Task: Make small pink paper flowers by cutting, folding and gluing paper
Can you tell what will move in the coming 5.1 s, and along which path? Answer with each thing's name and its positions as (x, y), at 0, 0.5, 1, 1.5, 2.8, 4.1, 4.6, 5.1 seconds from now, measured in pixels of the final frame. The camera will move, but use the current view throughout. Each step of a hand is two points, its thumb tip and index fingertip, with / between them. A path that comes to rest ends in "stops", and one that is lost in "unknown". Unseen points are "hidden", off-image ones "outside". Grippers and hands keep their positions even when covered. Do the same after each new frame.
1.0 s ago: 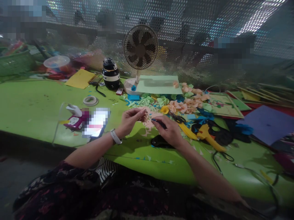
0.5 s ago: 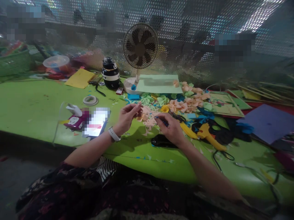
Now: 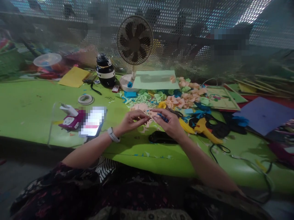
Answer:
pink paper flower piece: (148, 116) (149, 117) (148, 116) (148, 114) (147, 117) (147, 120) (138, 114) (138, 114)
left hand: (149, 120)/(150, 119) (149, 120)/(149, 120) (148, 120)/(149, 117) (146, 114)/(148, 115) (148, 122)/(148, 122) (147, 122)/(147, 122) (133, 106)/(133, 103) (126, 105)/(130, 99)
right hand: (153, 117)/(150, 112) (152, 119)/(150, 118) (152, 118)/(151, 117) (153, 118)/(151, 116) (150, 120)/(149, 115) (151, 121)/(149, 121) (153, 122)/(152, 123) (153, 122)/(152, 123)

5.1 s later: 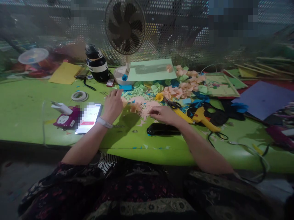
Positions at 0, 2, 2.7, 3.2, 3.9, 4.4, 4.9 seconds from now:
yellow hot glue gun: (202, 118) hidden (155, 94) (160, 93) (157, 102) (151, 103) (152, 102)
pink paper flower piece: (135, 108) (138, 100) (143, 104) (146, 104) (136, 96) (134, 95) (134, 95)
left hand: (122, 100)/(126, 92) (135, 102)/(135, 101) (139, 107)/(141, 105) (141, 109)/(142, 103) (137, 101)/(131, 98) stops

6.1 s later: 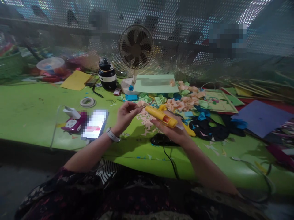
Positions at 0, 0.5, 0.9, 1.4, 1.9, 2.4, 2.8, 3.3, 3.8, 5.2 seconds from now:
yellow hot glue gun: (161, 116) (206, 118) (206, 123) (206, 130) stops
pink paper flower piece: (142, 106) (142, 107) (142, 107) (144, 108) (144, 110) (148, 113) (152, 116) (153, 114) stops
pink paper petal layer: hidden hidden hidden (155, 121) (152, 121) (154, 117) stops
left hand: (142, 108)/(137, 108) (142, 107)/(137, 108) (142, 107)/(138, 108) (142, 109)/(139, 109) (142, 110)/(137, 108) (146, 116)/(147, 115) (152, 122)/(152, 121) (151, 119)/(151, 119) (151, 120)/(153, 120) (150, 124)/(155, 122)
right hand: (152, 121)/(156, 121) (197, 123)/(205, 117) unknown

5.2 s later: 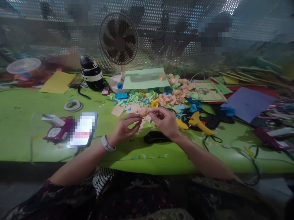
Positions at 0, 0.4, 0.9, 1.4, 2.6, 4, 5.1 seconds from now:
pink paper flower piece: (144, 112) (144, 113) (144, 113) (144, 114) (144, 111) (170, 91) hidden
pink paper petal layer: (145, 113) (145, 113) (145, 114) (145, 115) (145, 111) (171, 92) hidden
left hand: (141, 122)/(145, 120) (141, 123)/(145, 120) (141, 123)/(145, 121) (141, 124)/(146, 122) (135, 114)/(134, 112) (130, 107)/(130, 108) (130, 106)/(129, 108)
right hand: (149, 114)/(149, 114) (149, 113)/(149, 114) (148, 115)/(153, 112) (149, 115)/(152, 110) (151, 113)/(150, 107) (168, 95)/(167, 96) (152, 107)/(153, 109)

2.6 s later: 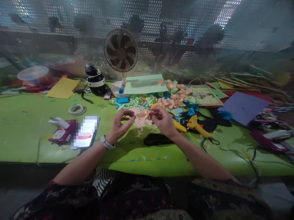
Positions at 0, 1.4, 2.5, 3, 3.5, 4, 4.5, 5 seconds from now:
pink paper flower piece: (144, 114) (169, 96) hidden hidden hidden hidden hidden hidden
pink paper petal layer: (145, 114) (169, 96) hidden hidden hidden hidden hidden hidden
pink paper square: hidden (150, 117) (148, 116) (141, 117) (135, 116) (131, 117) stops
left hand: (135, 117)/(134, 115) (131, 110)/(131, 112) (130, 110)/(130, 111) (134, 111)/(136, 111) (135, 114)/(135, 116) (138, 118)/(142, 116) (141, 120)/(142, 119) (140, 120)/(142, 119)
right hand: (150, 116)/(150, 111) (166, 99)/(166, 100) (151, 110)/(152, 113) (147, 110)/(149, 112) (142, 124)/(135, 123) (142, 117)/(144, 118) stops

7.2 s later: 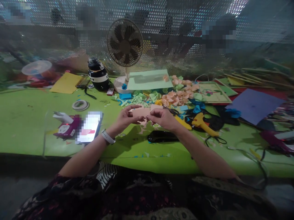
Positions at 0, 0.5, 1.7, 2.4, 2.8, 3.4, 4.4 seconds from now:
pink paper square: (141, 112) (147, 113) (150, 115) (140, 114) (141, 117) (143, 114) (145, 113)
left hand: (143, 118)/(140, 107) (144, 118)/(141, 107) (138, 110)/(137, 103) (141, 113)/(138, 115) (143, 116)/(141, 116) (141, 114)/(142, 113) (144, 116)/(145, 114)
right hand: (145, 117)/(150, 120) (146, 119)/(145, 118) (154, 119)/(156, 121) (149, 116)/(146, 112) (146, 122)/(142, 123) (146, 114)/(149, 115) (146, 115)/(149, 115)

